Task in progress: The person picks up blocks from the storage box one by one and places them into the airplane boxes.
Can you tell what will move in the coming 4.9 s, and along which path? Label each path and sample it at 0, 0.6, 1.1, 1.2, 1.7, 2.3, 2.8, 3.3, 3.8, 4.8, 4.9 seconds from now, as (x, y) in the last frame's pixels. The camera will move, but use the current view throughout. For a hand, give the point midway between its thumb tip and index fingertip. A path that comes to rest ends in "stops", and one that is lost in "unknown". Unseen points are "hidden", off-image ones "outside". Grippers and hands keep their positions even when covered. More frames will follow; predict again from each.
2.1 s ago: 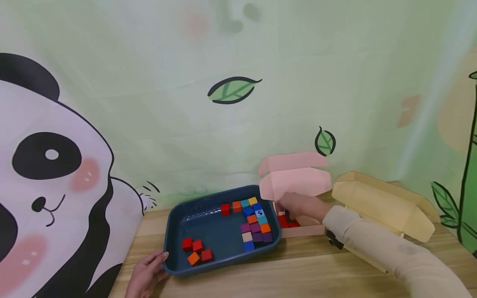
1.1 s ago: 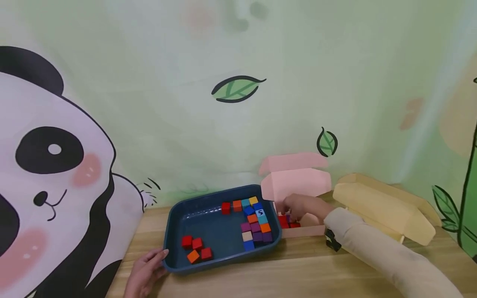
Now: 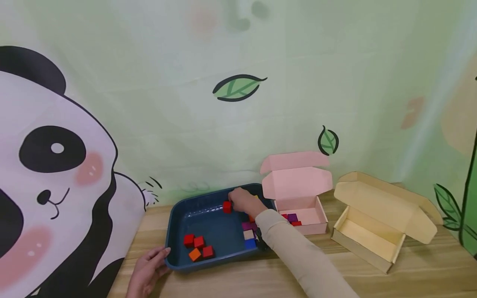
orange block: hidden hidden (234, 211) (234, 211) (232, 209) (238, 203) (241, 204) (243, 204) (245, 202) (268, 196) (271, 196)
right hand: (232, 200) (231, 199) (230, 201) (229, 202) (230, 202) (235, 204) (237, 204) (239, 203) (239, 202) (260, 196) (263, 196)

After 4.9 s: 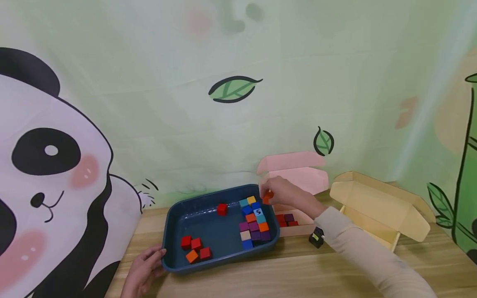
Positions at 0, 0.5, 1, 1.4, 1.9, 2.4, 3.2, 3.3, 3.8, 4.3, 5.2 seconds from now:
orange block: (268, 197) (278, 201) (277, 207) (278, 210) stops
teal block: (244, 203) (244, 203) (244, 203) (244, 203) (244, 203) (244, 203) hidden hidden hidden (233, 199) (244, 194)
right hand: (260, 197) (271, 201) (271, 203) (270, 203) (273, 207) (248, 203) (235, 200) (235, 199) (237, 197) (228, 193) (239, 190)

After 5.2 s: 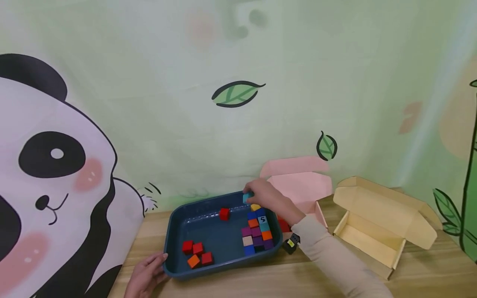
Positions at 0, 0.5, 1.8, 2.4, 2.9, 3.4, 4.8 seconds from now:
teal block: (247, 198) (266, 199) hidden hidden (289, 215) stops
right hand: (241, 193) (259, 196) (277, 207) (274, 209) (274, 205) (237, 213) (236, 198)

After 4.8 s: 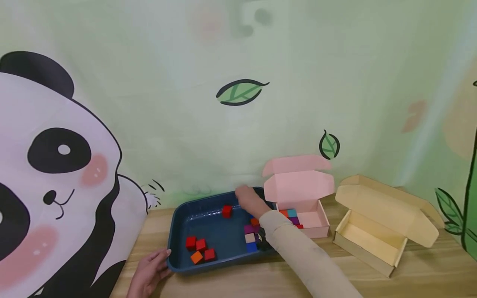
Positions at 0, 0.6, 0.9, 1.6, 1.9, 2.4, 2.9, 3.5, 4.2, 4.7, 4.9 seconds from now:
yellow block: hidden (245, 199) (259, 202) (288, 207) (300, 210) (302, 223) (302, 225) stops
right hand: (238, 196) (241, 197) (252, 201) (280, 207) (294, 209) (294, 218) (297, 218) (278, 208) (226, 203) (225, 207) (226, 208)

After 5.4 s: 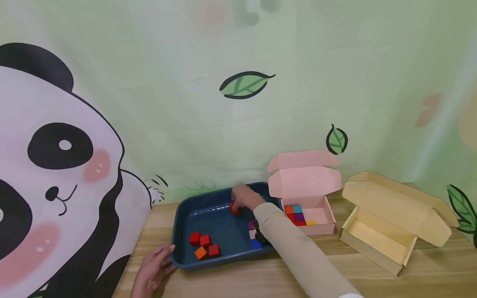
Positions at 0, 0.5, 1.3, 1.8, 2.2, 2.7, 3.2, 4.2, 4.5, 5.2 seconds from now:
red block: (234, 208) (232, 196) (244, 195) (271, 198) (287, 199) (306, 205) (310, 213) (309, 216) stops
right hand: (233, 202) (229, 193) (239, 192) (265, 195) (280, 197) (297, 200) (302, 206) (279, 210) (243, 213) (192, 237)

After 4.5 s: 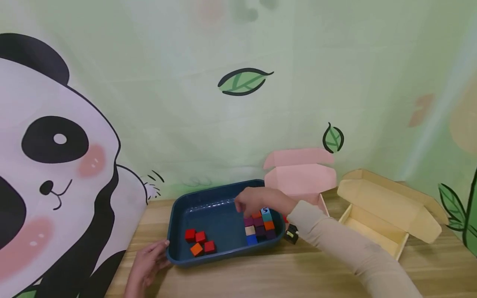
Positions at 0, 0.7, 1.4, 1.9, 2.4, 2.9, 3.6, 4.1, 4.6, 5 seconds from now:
red block: (190, 235) (190, 235) (193, 237) (201, 219) (204, 215) (217, 208) (256, 201) (298, 196) (303, 201) (302, 208)
right hand: (239, 210) (188, 233) (194, 234) (198, 215) (202, 210) (214, 204) (250, 199) (288, 195) (293, 197) (289, 201)

